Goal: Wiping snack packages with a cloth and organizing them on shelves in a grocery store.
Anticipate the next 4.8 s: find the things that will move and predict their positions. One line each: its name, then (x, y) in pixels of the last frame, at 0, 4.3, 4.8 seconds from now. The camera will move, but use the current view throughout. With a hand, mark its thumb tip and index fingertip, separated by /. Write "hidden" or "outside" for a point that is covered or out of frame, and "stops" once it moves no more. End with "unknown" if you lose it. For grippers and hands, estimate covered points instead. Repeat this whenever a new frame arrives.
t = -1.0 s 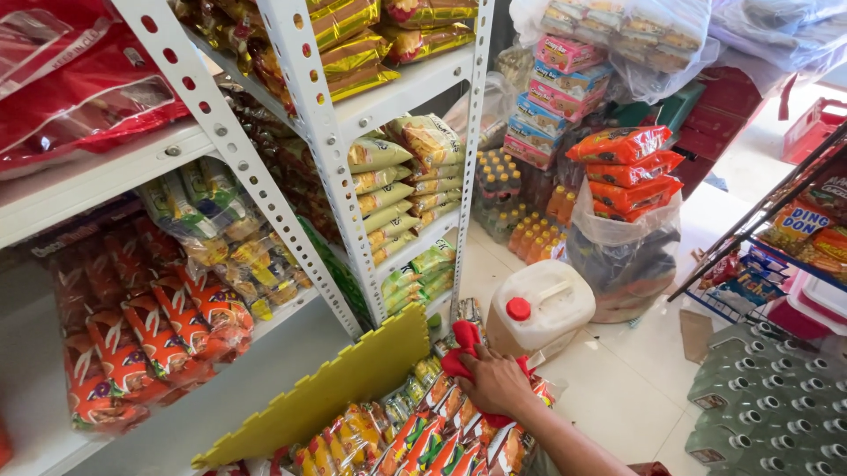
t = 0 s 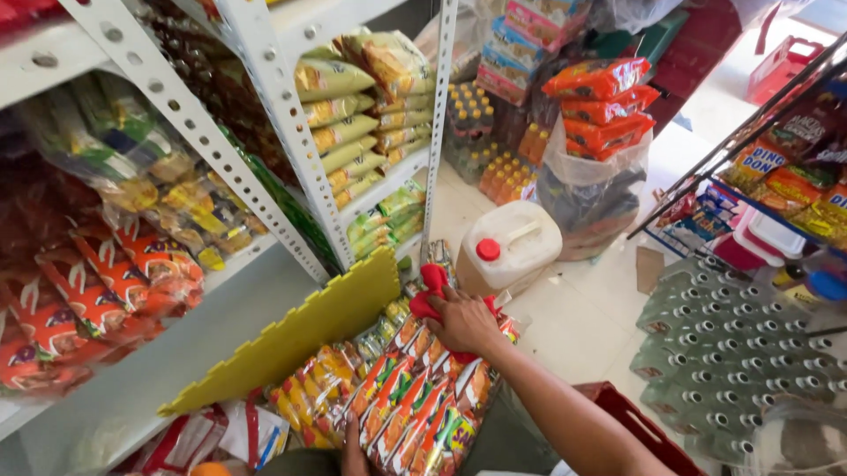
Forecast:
red cloth: (439, 299) (502, 279) (499, 279)
right hand: (427, 325)/(430, 297) (492, 273)/(493, 259) (490, 284)/(492, 263)

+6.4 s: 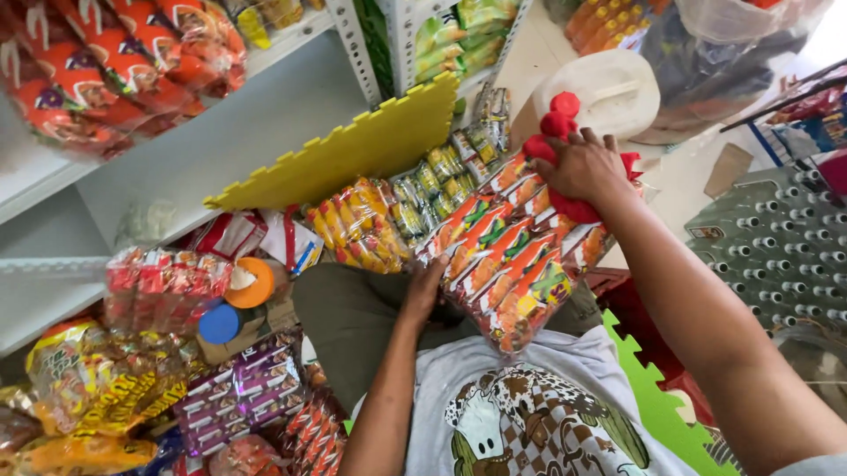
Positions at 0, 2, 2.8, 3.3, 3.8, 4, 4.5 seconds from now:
orange and white snack multipack: (519, 249) (449, 238) (338, 319) outside hidden hidden hidden
red cloth: (562, 165) hidden (458, 268) (290, 304) (109, 67) (74, 20) outside
left hand: (443, 259)/(449, 253) (463, 270)/(448, 264) (384, 383)/(340, 362) (192, 426)/(145, 417) outside outside outside

